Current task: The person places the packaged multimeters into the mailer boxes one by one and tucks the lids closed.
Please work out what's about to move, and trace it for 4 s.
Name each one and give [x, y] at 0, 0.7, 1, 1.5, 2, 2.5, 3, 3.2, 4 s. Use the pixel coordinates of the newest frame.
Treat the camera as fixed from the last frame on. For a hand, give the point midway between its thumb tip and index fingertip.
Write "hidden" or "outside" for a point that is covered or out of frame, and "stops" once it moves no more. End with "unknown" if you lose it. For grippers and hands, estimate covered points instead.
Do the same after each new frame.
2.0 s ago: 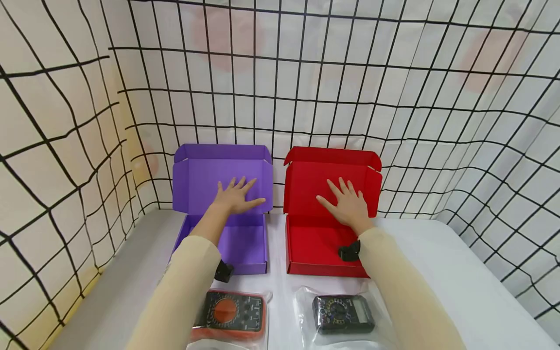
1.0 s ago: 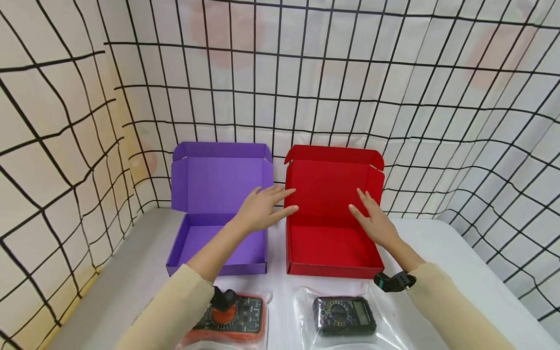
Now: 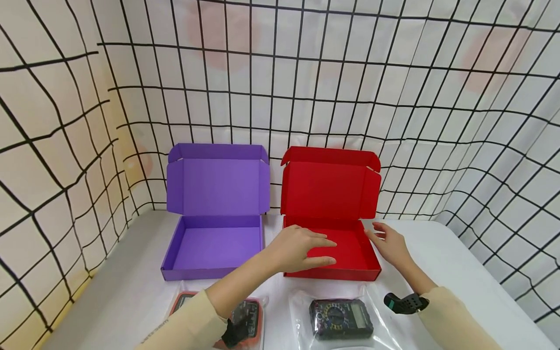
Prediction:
left hand: [338, 254] [348, 288] [354, 301] [351, 314] [347, 321] [344, 326] stops
right hand: [372, 226] [371, 235] [372, 237] [372, 240] stops

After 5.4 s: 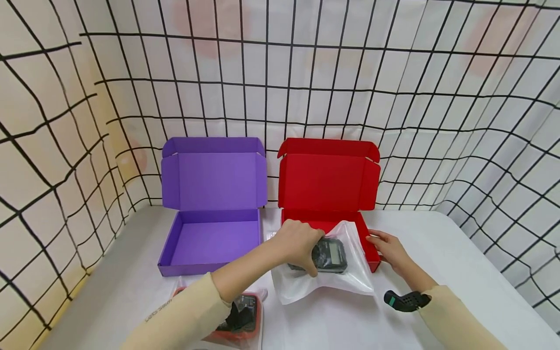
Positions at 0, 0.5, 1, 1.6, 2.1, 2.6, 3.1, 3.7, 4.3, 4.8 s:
black multimeter in clear bag: [318, 257] [321, 231] [321, 225] [322, 233] stops
left hand: [323, 257] [326, 231] [328, 224] [329, 232] [331, 235] [330, 238] [328, 228] [312, 208] [286, 197] [288, 181]
right hand: [371, 233] [371, 234] [371, 234] [371, 234] [371, 234] [372, 234] [371, 234] [372, 230] [374, 213] [378, 198]

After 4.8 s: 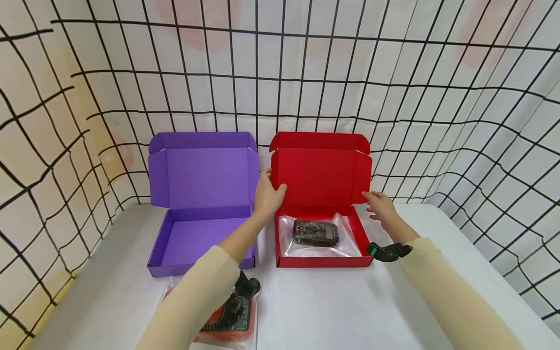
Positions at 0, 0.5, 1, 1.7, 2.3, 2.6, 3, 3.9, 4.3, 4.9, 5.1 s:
red mailer box: [321, 204] [322, 203] [321, 203] [323, 204] [322, 205] [323, 206] [323, 207] [324, 210] [324, 212] [324, 216] [325, 218]
left hand: [280, 177] [280, 170] [283, 172] [282, 169] [280, 174] [279, 176] [280, 180] [279, 186] [279, 189] [278, 192] [278, 194]
right hand: [371, 192] [372, 178] [370, 176] [373, 179] [375, 182] [375, 186] [374, 188] [379, 193] [380, 196] [382, 201] [382, 202]

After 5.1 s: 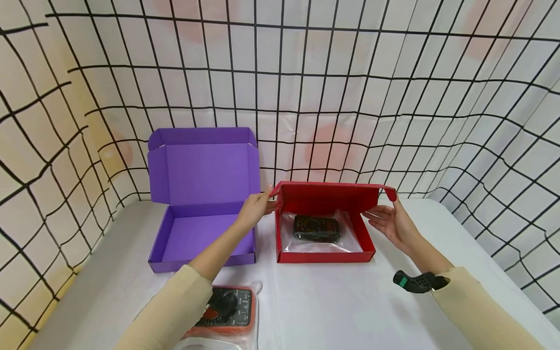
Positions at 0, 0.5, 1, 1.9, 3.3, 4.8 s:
red mailer box: [326, 214] [325, 217] [325, 221] [325, 231] stops
left hand: [279, 190] [284, 199] [286, 206] [291, 218] [289, 230] [286, 255]
right hand: [383, 198] [382, 201] [379, 207] [373, 224] [369, 235] [376, 251]

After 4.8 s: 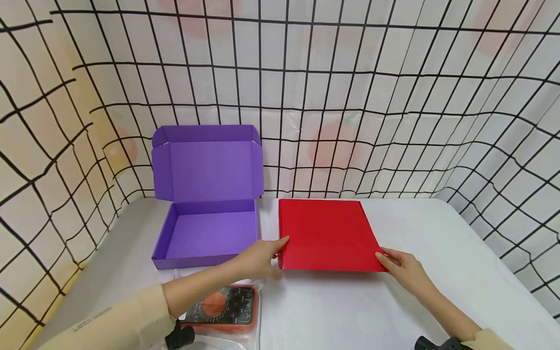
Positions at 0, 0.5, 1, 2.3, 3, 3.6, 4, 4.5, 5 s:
left hand: [289, 254] [290, 251] [291, 251] [291, 244] [287, 231] [287, 230] [288, 232] stops
right hand: [381, 252] [382, 252] [382, 252] [369, 250] [369, 250] [372, 251] stops

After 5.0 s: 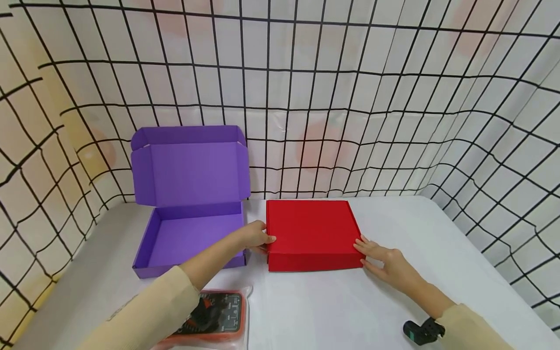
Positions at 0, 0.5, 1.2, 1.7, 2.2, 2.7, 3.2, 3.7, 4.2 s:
left hand: [277, 236] [277, 236] [277, 236] [277, 236] [278, 239] [276, 236] [275, 235] [277, 226] [278, 249]
right hand: [361, 253] [361, 255] [361, 254] [358, 248] [360, 255] [356, 239] [352, 217] stops

